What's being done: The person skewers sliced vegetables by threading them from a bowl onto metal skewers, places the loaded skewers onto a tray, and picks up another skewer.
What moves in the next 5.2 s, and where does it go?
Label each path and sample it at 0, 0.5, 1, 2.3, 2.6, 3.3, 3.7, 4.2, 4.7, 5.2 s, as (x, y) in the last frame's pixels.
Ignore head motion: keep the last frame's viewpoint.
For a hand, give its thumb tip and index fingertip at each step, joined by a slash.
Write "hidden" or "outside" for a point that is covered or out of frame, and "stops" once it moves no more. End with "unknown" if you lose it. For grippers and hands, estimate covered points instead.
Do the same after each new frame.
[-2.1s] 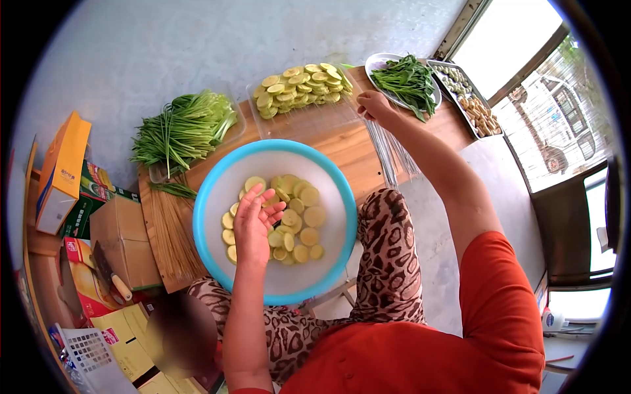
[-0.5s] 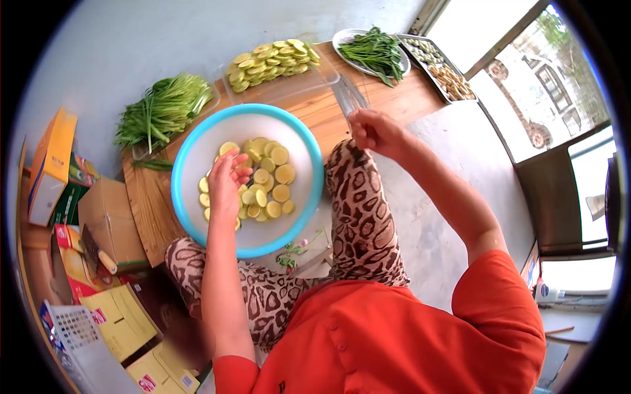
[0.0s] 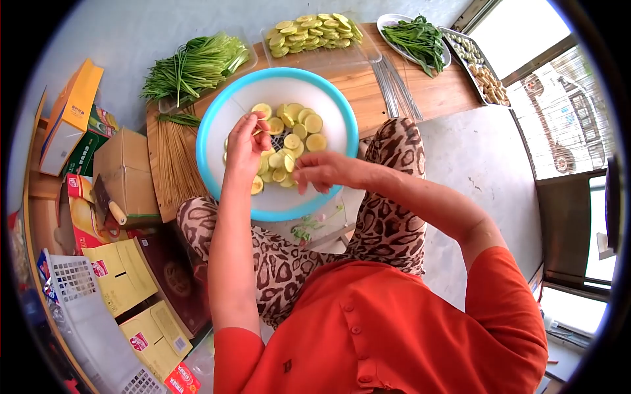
thin metal skewer: (286, 158) (328, 99) (337, 72) (265, 151) (267, 150) (266, 153) (266, 151) (268, 150) (271, 131) (309, 103)
round zucchini slice: hidden (323, 117) (325, 127) (211, 123) (211, 123) (212, 122) (219, 120) (234, 120) (256, 120) (298, 77)
left hand: (252, 116)/(263, 116) (264, 104)/(264, 103) (307, 121)/(299, 113) (196, 125)/(212, 113) (196, 124)/(212, 113) (198, 123)/(215, 110) (204, 120)/(223, 108) (221, 118)/(241, 108) (239, 116)/(267, 112) (253, 110)/(249, 108)
right hand: (297, 176)/(302, 183) (324, 84)/(318, 90) (337, 73)/(330, 78) (291, 161)/(281, 168) (291, 160)/(282, 167) (290, 161)/(281, 169) (289, 160)/(280, 167) (286, 156)/(278, 162) (282, 140)/(274, 147) (312, 101)/(300, 105)

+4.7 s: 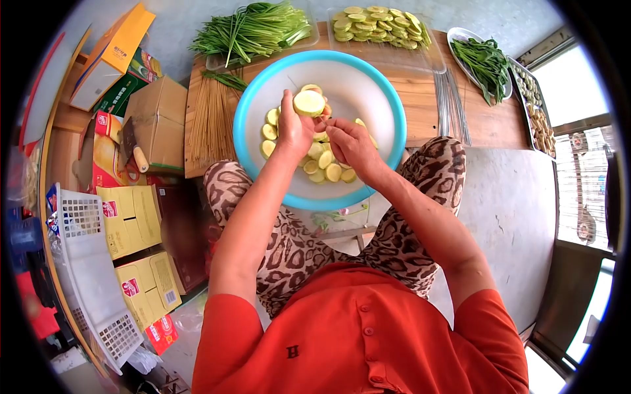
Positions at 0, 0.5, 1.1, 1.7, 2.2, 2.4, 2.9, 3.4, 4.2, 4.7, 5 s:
thin metal skewer: (321, 117) (367, 99) (368, 101) (319, 144) (320, 134) (320, 133) (319, 133) (320, 131) (318, 128) (307, 128) (306, 128)
round zucchini slice: (309, 102) (364, 70) (367, 75) (305, 127) (307, 116) (308, 115) (307, 117) (308, 115) (304, 109) (293, 110) (292, 110)
round zucchini slice: (312, 90) (312, 90) (315, 84) (257, 84) (264, 82) (264, 82) (266, 82) (278, 86) (286, 88) (274, 91) (273, 91)
left hand: (290, 92)/(320, 95) (306, 89)/(301, 85) (319, 84)/(310, 79) (236, 84)/(268, 78) (246, 81)/(278, 75) (245, 81)/(279, 75) (249, 81)/(279, 76) (265, 81)/(293, 80) (274, 81)/(301, 80) (262, 86)/(288, 82) (262, 86)/(287, 82)
right hand: (330, 130)/(320, 134) (371, 98)/(358, 99) (372, 101)/(360, 103) (332, 151)/(322, 158) (334, 143)/(323, 150) (334, 142)/(324, 149) (334, 145)/(323, 150) (334, 143)/(323, 148) (328, 136)/(316, 141) (316, 136)/(304, 140) (315, 135)/(303, 140)

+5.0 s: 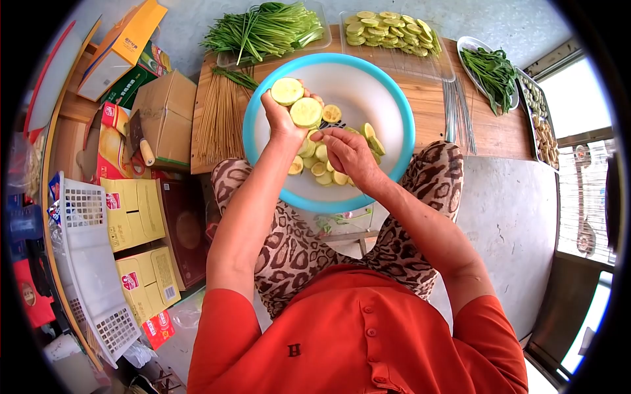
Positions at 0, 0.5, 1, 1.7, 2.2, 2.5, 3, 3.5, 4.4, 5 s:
thin metal skewer: (317, 130) (317, 128) (315, 125) (404, 59) (417, 34) (417, 32) hidden hidden hidden hidden
round zucchini slice: (306, 111) (306, 112) (292, 104) (386, 33) (411, 20) (408, 19) (414, 23) (414, 23) hidden hidden
round zucchini slice: (287, 92) (286, 91) (270, 85) (370, 14) (404, 10) (404, 10) (411, 15) (411, 15) hidden hidden
thin metal skewer: hidden hidden hidden hidden hidden hidden hidden hidden (434, 126) (352, 131)
left hand: (275, 85)/(300, 83) (278, 87)/(303, 80) (260, 84)/(284, 71) (282, 76)/(311, 75) (301, 68)/(333, 74) (298, 64)/(330, 71) (300, 72)/(327, 78) (310, 76)/(331, 83) (302, 82)/(318, 86) (340, 99)/(354, 110)
right hand: (327, 137)/(314, 142) (324, 132)/(313, 139) (335, 149)/(334, 147) (412, 78)/(405, 81) (420, 40)/(416, 43) (414, 36)/(416, 42) (463, 94)/(463, 102) (455, 141)/(459, 141) (435, 127)/(435, 138) (358, 133)/(348, 138)

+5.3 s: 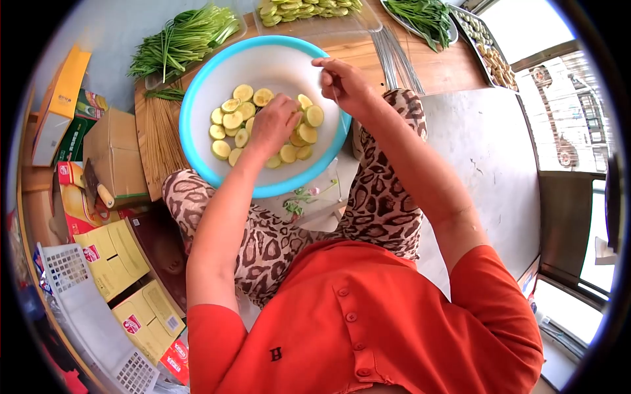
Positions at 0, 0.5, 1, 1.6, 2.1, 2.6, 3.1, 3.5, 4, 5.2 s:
thin metal skewer: (327, 73) (326, 69) (269, 106) (255, 124) (255, 126) (254, 127) (254, 127) (254, 128) (256, 125) (285, 104)
round zucchini slice: hidden (315, 108) (208, 99) (202, 99) (203, 99) (203, 101) (204, 101) (206, 99) (217, 98) (270, 82)
left hand: (299, 114)/(297, 105) (321, 119)/(317, 107) (200, 90)/(213, 84) (187, 99)/(205, 83) (186, 99)/(207, 83) (187, 99)/(206, 85) (186, 101)/(207, 85) (188, 99)/(209, 84) (201, 96)/(225, 82) (240, 116)/(235, 119)
right hand: (325, 62)/(315, 65) (325, 65)/(314, 69) (293, 103)/(278, 114) (279, 129)/(264, 138) (280, 130)/(265, 140) (278, 130)/(264, 141) (278, 130)/(264, 140) (279, 131)/(265, 140) (276, 131)/(264, 139) (291, 101)/(278, 107)

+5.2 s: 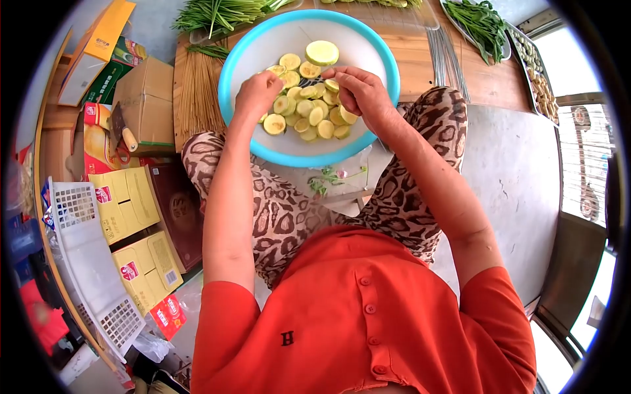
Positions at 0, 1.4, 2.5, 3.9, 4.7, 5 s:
thin metal skewer: (332, 77) (353, 75) (335, 85) (321, 94) stops
round zucchini slice: (321, 52) (343, 50) (323, 65) (308, 79) (306, 78) (305, 75)
small round zucchini slice: hidden (279, 91) (274, 54) (262, 52) (270, 51) (274, 51)
left hand: (283, 82)/(277, 84) (281, 97)/(277, 86) (269, 54)/(275, 46) (245, 52)/(266, 45) (251, 51)/(273, 43) (258, 48)/(280, 45)
right hand: (340, 75)/(325, 78) (359, 73)/(344, 78) (347, 88)/(331, 94) (334, 98)/(319, 106) (333, 102)/(320, 108) (330, 98)/(316, 104)

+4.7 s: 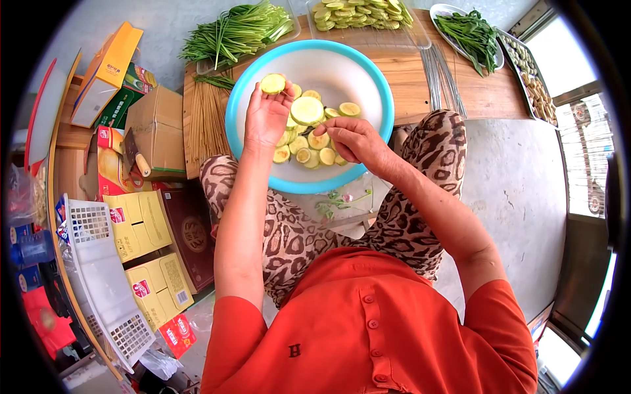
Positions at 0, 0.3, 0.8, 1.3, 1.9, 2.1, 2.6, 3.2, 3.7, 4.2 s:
thin metal skewer: (319, 123) (318, 122) (318, 119) (308, 114) (307, 103) (323, 62) (350, 4) hidden hidden hidden
round zucchini slice: (307, 110) (305, 108) (305, 105) (288, 98) (282, 82) (301, 42) outside outside stops
small round zucchini slice: (273, 84) (277, 84) (283, 85) (270, 83) (265, 70) (286, 32) outside outside stops
left hand: (256, 84)/(275, 77) (262, 82)/(282, 78) (267, 82)/(285, 78) (255, 84)/(273, 77) (248, 88)/(263, 87) (253, 81)/(265, 79) (265, 75)/(279, 72) (278, 74)/(291, 72) (288, 83)/(302, 81) (296, 79)/(309, 79)
right hand: (332, 132)/(320, 138) (329, 129)/(316, 135) (326, 126)/(313, 132) (318, 120)/(309, 130) (328, 117)/(323, 120) (342, 76)/(335, 79) (347, 8)/(349, 15) (380, 29)/(380, 24) (435, 105)/(443, 106) (438, 105)/(441, 109)

